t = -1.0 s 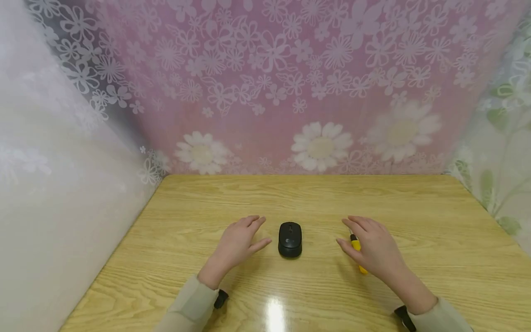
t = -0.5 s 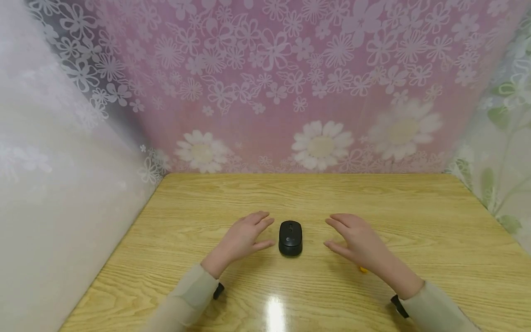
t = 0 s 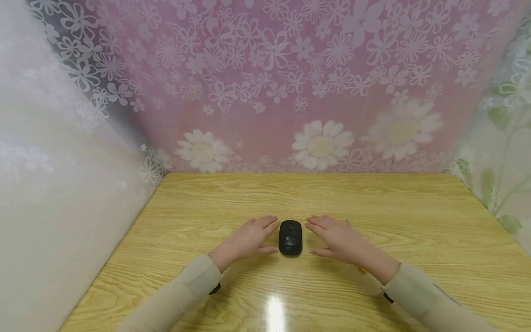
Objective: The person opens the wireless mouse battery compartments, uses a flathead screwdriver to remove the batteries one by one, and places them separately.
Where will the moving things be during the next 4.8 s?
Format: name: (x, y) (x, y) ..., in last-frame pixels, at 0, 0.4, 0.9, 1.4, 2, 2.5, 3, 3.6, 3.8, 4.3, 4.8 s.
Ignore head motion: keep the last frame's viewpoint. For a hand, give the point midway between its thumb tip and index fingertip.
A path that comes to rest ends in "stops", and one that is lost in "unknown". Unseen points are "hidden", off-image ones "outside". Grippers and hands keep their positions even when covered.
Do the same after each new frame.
right hand: (313, 236) (306, 239) (304, 242) (302, 242) (300, 241) (302, 235) (302, 228) (303, 221) (304, 222) (306, 227) (305, 230)

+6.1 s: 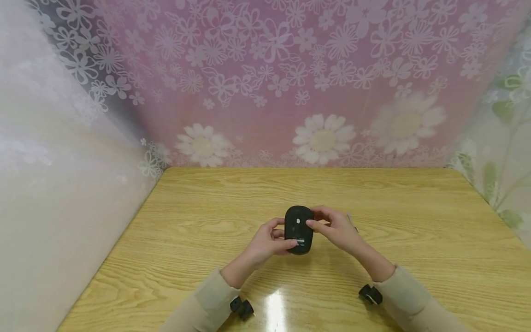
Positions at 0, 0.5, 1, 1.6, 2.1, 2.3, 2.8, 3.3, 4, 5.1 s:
right hand: (310, 216) (309, 215) (309, 215) (308, 216) (310, 214) (310, 214) (306, 217) (306, 218) (307, 214) (315, 206)

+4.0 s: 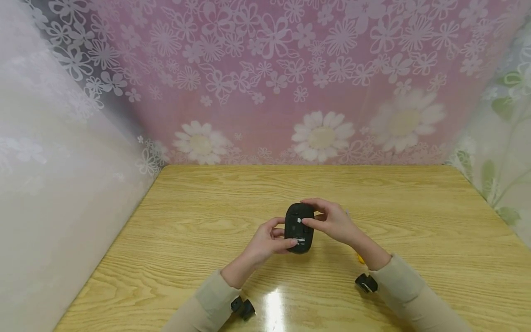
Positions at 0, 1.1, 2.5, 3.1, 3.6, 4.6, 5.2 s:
black battery cover: (304, 209) (308, 203) (320, 205) (321, 214) (322, 219) (325, 222) (325, 222)
blue battery: hidden (307, 229) (299, 221) stops
right hand: (306, 212) (314, 204) (325, 203) (324, 212) (327, 217) (331, 216) (347, 220)

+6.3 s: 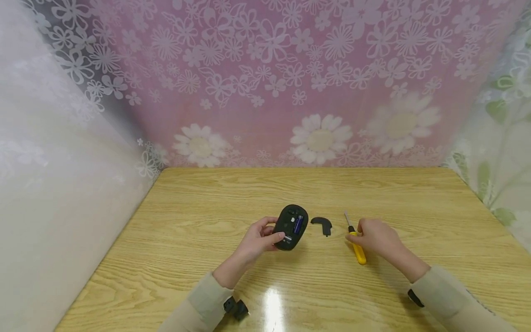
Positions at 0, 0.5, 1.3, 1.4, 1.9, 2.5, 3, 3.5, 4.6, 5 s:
black wireless mouse: (290, 228) (290, 228) (289, 225) (288, 225) (285, 221) (285, 218) (286, 217) (287, 218) (288, 221) (289, 223)
yellow flathead screwdriver: (354, 238) (354, 238) (357, 230) (357, 227) (356, 222) (355, 221) (353, 221) (354, 221) (350, 222) (346, 224)
left hand: (289, 227) (288, 226) (286, 224) (286, 222) (283, 215) (284, 216) (282, 215) (283, 215) (285, 216) (287, 218)
right hand: (358, 238) (357, 244) (363, 237) (364, 234) (364, 227) (362, 225) (363, 224) (366, 221) (363, 221) (361, 223)

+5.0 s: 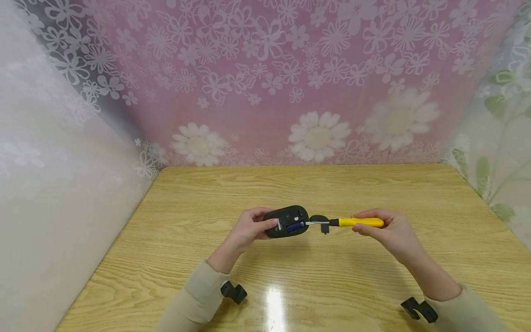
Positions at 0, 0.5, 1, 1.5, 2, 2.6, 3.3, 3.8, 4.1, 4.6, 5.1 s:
yellow flathead screwdriver: (344, 222) (341, 225) (340, 226) (337, 226) (332, 228) (325, 232) (335, 222) (340, 221) stops
right hand: (358, 221) (356, 224) (354, 225) (350, 228) (344, 233) (332, 238) (345, 226) (354, 220) (356, 219) stops

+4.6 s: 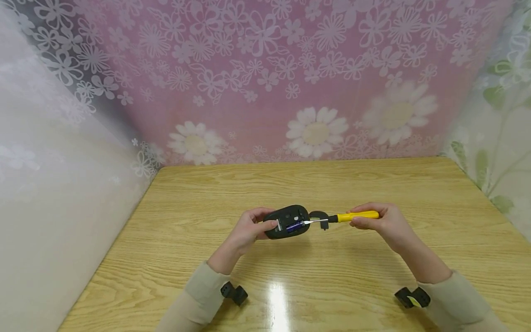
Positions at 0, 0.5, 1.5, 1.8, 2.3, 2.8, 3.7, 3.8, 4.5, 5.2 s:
yellow flathead screwdriver: (342, 218) (342, 218) (340, 219) (340, 220) (340, 219) (340, 217) (341, 220) (341, 219) (340, 221) (354, 212)
right hand: (354, 215) (356, 216) (354, 215) (354, 215) (354, 214) (354, 213) (356, 216) (354, 216) (351, 217) (369, 211)

